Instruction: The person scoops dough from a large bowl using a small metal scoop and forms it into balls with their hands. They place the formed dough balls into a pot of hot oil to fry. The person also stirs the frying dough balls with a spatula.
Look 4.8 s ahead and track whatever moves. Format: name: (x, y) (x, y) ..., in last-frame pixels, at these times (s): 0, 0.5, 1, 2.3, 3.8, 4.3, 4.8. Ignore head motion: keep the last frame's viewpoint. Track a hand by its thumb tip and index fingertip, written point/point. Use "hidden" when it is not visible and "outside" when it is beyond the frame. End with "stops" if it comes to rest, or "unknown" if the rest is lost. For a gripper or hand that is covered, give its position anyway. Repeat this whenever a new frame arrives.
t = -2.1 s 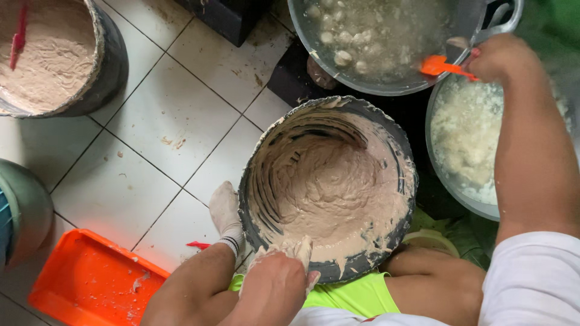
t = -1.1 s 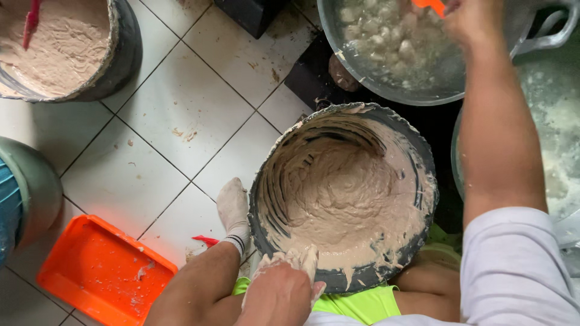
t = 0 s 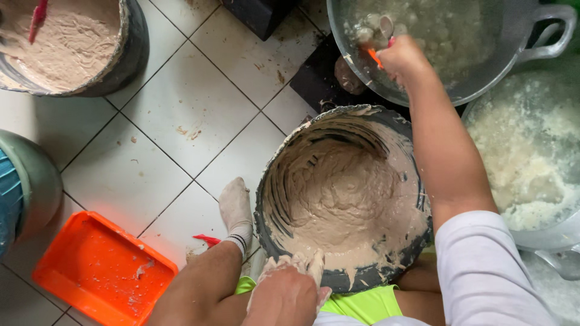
orange plastic spatula: (374, 57) (427, 15) (476, 60) (389, 62) (411, 20) (487, 60) (391, 61)
small metal scoop with red handle: (387, 29) (438, 39) (488, 49) (396, 33) (426, 17) (503, 47) (399, 36)
left hand: (325, 294)/(315, 256) (323, 296)/(311, 260) (325, 293)/(304, 278) (326, 294)/(316, 256) (327, 294)/(316, 256) (330, 283)/(309, 284) (332, 282)/(311, 284)
right hand: (380, 57)/(384, 63) (435, 2)/(436, 14) (498, 53)/(511, 59) (391, 57)/(397, 60) (431, 29)/(433, 22) (509, 67)/(522, 61) (389, 58)/(404, 56)

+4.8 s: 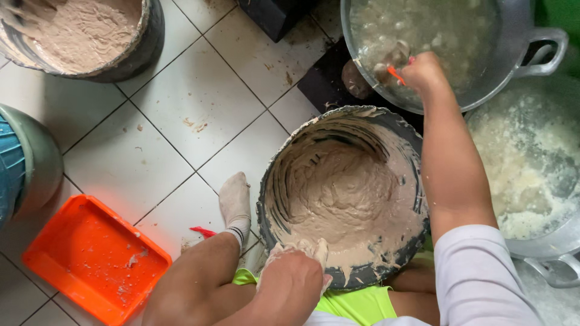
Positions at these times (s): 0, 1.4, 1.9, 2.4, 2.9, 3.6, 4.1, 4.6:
orange plastic spatula: (395, 74) hidden hidden hidden hidden hidden outside outside
small metal scoop with red handle: (404, 52) (467, 305) (488, 270) (452, 200) (413, 125) (390, 165) (384, 174) hidden
left hand: (329, 281)/(308, 282) (316, 232)/(307, 212) (348, 232)/(342, 214) (381, 219)/(375, 216) (382, 192)/(385, 189) (322, 197)/(321, 192) (303, 190)/(308, 184) (298, 187)/(304, 180)
right hand: (394, 71)/(408, 70) (452, 312)/(459, 313) (478, 286)/(480, 279) (440, 168)/(444, 160) (414, 147)/(424, 140) (411, 186)/(405, 171) (393, 189)/(393, 178) (388, 184)/(390, 179)

